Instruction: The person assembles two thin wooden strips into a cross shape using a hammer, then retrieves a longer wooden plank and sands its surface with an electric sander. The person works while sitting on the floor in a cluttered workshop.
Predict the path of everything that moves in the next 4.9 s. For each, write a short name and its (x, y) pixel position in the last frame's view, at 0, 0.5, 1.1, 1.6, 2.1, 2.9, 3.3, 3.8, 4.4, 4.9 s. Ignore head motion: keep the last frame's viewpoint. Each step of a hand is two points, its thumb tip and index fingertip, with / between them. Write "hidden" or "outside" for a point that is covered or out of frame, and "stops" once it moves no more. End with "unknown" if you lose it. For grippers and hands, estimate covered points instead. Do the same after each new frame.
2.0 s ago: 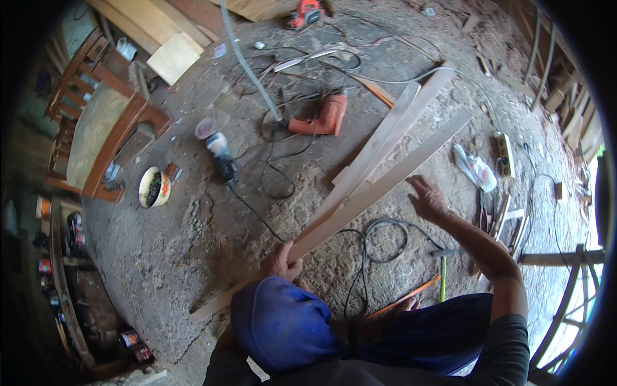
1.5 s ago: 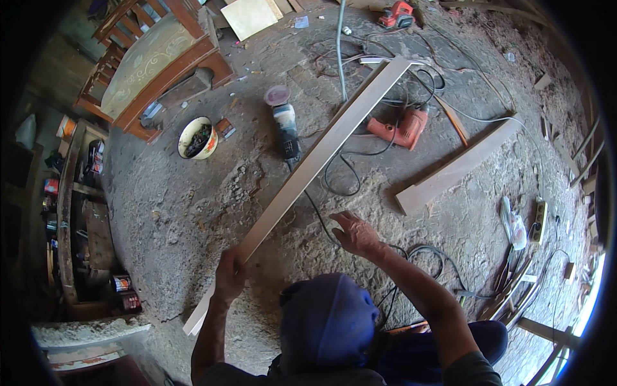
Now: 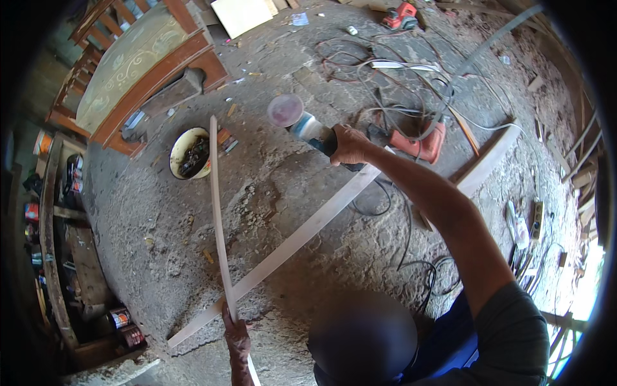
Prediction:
long thin pale wooden strip: (222, 256) (211, 225) (269, 257) (222, 276) (222, 276) (222, 276) (222, 276) (222, 276) (224, 284) (322, 256)
teal angle grinder with sanding disc: (316, 133) (384, 165) (538, 214) (559, 211) (541, 225) (527, 249) (526, 251) (518, 262) (507, 260) (499, 261)
wide brown wooden plank: (479, 172) (479, 172) (479, 172) (479, 172) (479, 172) (460, 177) (439, 195) (438, 187) stops
orange electric drill: (424, 143) (424, 143) (424, 143) (424, 143) (424, 143) (424, 143) (424, 143) (418, 128) (415, 122) (415, 122)
left hand: (240, 322)/(227, 304) (225, 324)/(216, 310) (264, 315)/(253, 306) (269, 301)/(259, 293) (512, 267)/(504, 248) (392, 228)/(397, 201) (395, 223)/(399, 203) (402, 157)/(408, 149) (253, 251)/(240, 236) (368, 224)/(371, 210)
right hand: (334, 163)/(336, 137) (396, 192)/(390, 150) (498, 239)/(510, 183) (543, 210)/(539, 186) (528, 223)/(514, 205) (534, 245)/(518, 228) (531, 250)/(513, 232) (526, 265)/(510, 250) (512, 262)/(496, 247) (499, 264)/(482, 251)

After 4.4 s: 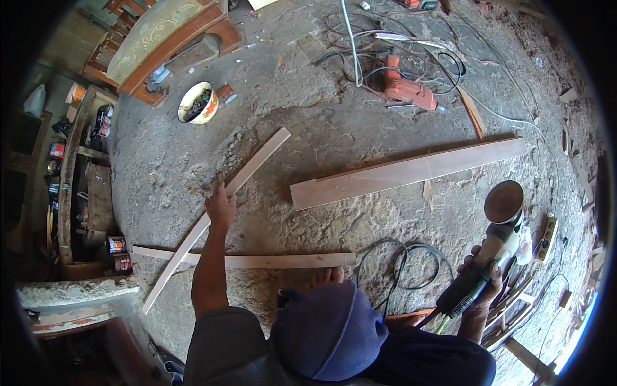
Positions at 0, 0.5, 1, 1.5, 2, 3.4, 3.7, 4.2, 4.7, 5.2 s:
long thin pale wooden strip: (204, 222) (283, 203) (325, 196) (326, 197) (326, 197) (359, 183) (362, 182) stops
teal angle grinder with sanding disc: (488, 259) (470, 249) (472, 247) (471, 242) (475, 240) (453, 198) (472, 193) (491, 184) (466, 182) (489, 178)
left hand: (233, 194)/(224, 178) (334, 180)/(341, 167) (394, 182)/(395, 169) (431, 284)/(413, 280) (411, 259)/(404, 251) (362, 191)/(366, 172) stops
right hand: (496, 266)/(482, 244) (475, 260)/(460, 241) (469, 254)/(462, 240) (468, 240)/(472, 235) (465, 242)/(474, 233) (442, 204)/(472, 181) (460, 194)/(486, 175) (483, 182)/(506, 170) (456, 190)/(482, 166) (479, 180)/(503, 166)

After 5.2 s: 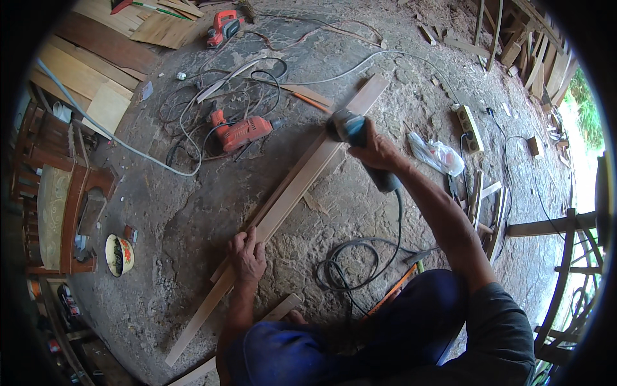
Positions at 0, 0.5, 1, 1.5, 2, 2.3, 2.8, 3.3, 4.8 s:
long thin pale wooden strip: (260, 234) (256, 237) (255, 238) (260, 225) (258, 236) (261, 233) (263, 230) (266, 227) (278, 210)
teal angle grinder with sanding disc: (362, 140) (344, 170) (342, 173) (372, 162) (343, 182) (301, 226) (357, 151) (303, 218) (307, 220)
left hand: (262, 243)/(253, 228) (261, 243)/(253, 227) (262, 242)/(253, 226) (287, 208)/(273, 191) (249, 258)/(240, 245) stops
right hand: (351, 152)/(368, 119) (339, 184)/(351, 141) (337, 188)/(349, 145) (363, 173)/(379, 134) (336, 196)/(346, 152) (305, 240)/(304, 193) (344, 163)/(359, 128) (307, 235)/(306, 186) (308, 235)/(312, 185)

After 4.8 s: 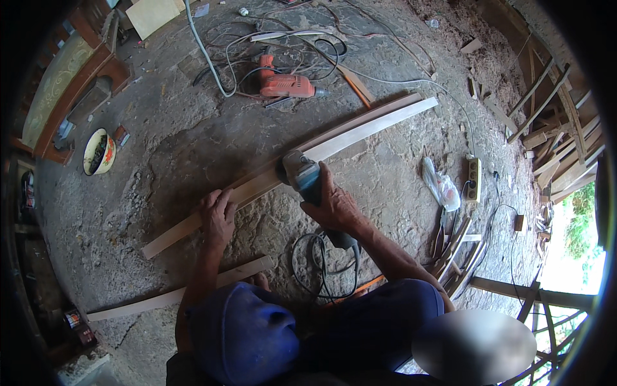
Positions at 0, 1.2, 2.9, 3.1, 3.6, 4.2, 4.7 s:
long thin pale wooden strip: (287, 169) (286, 169) (316, 155) (314, 151) (326, 149) (315, 157) (336, 141)
teal angle grinder with sanding disc: (312, 189) (371, 171) (377, 152) (356, 159) (311, 183) (380, 177) (354, 165)
left hand: (232, 205)/(229, 190) (225, 208)/(221, 194) (239, 202)/(235, 188) (239, 199)/(234, 184) (237, 204)/(233, 189) (205, 226)/(198, 210) (234, 205)/(229, 191)
right hand: (308, 203)/(331, 160) (357, 177)/(384, 148) (360, 155)/(385, 132) (345, 165)/(371, 135) (305, 198)/(328, 157) (368, 181)/(392, 153) (343, 173)/(368, 142)

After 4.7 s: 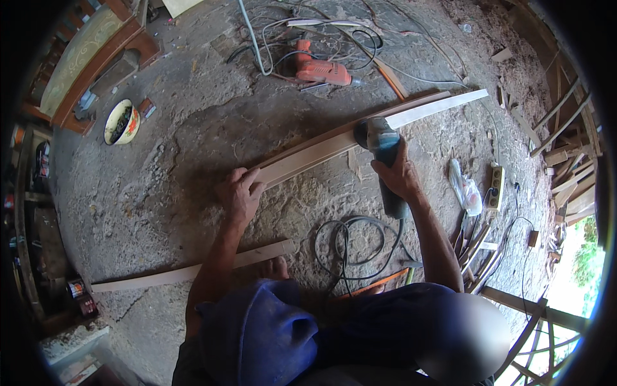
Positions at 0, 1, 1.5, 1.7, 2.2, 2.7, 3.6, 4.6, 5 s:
teal angle grinder with sanding disc: (386, 157) (368, 166) (357, 170) (352, 174) (328, 181) (301, 189) (297, 192) (418, 156) (395, 164)
left hand: (260, 185)/(256, 170) (265, 184)/(260, 168) (265, 183)/(260, 167) (264, 184)/(259, 168) (227, 181)/(222, 166) (159, 193)/(148, 181) (181, 179)/(173, 164) (268, 186)/(270, 171) (262, 174)/(261, 167)
right hand: (375, 163)/(400, 136) (355, 172)/(383, 140) (344, 179)/(374, 145) (340, 183)/(369, 147) (320, 194)/(343, 151) (294, 205)/(314, 158) (291, 209)/(310, 162) (407, 157)/(429, 142) (381, 171)/(407, 144)

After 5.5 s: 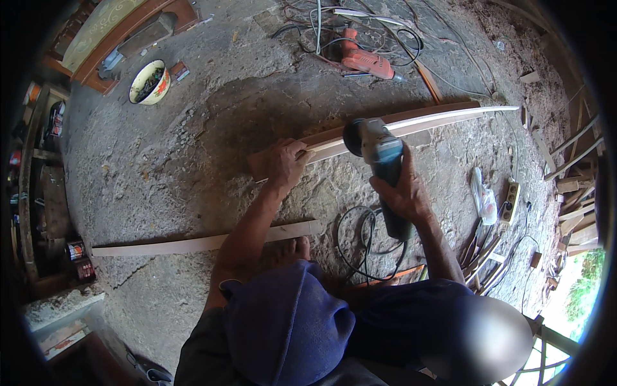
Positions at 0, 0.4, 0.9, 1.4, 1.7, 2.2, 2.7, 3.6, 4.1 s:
long thin pale wooden strip: (397, 130) (393, 130) (393, 131) (394, 132) (391, 131) (392, 132) (393, 133) (359, 140) (361, 142)
teal angle grinder with sanding disc: (386, 166) (362, 171) (358, 172) (416, 157) (436, 159) (382, 166) (428, 154) (388, 164) (403, 159)
left hand: (311, 153)/(306, 147) (309, 156)/(309, 148) (308, 155)/(311, 146) (309, 155)/(306, 150) (267, 168)/(263, 162) (313, 151)/(311, 146) (311, 153)/(307, 150) (314, 152)/(310, 148) (304, 157)/(299, 156)
right hand: (376, 181)/(404, 141) (354, 187)/(379, 140) (351, 188)/(377, 143) (403, 162)/(431, 135) (425, 162)/(454, 142) (373, 180)/(403, 142) (416, 156)/(445, 133) (378, 180)/(407, 143) (393, 172)/(422, 140)

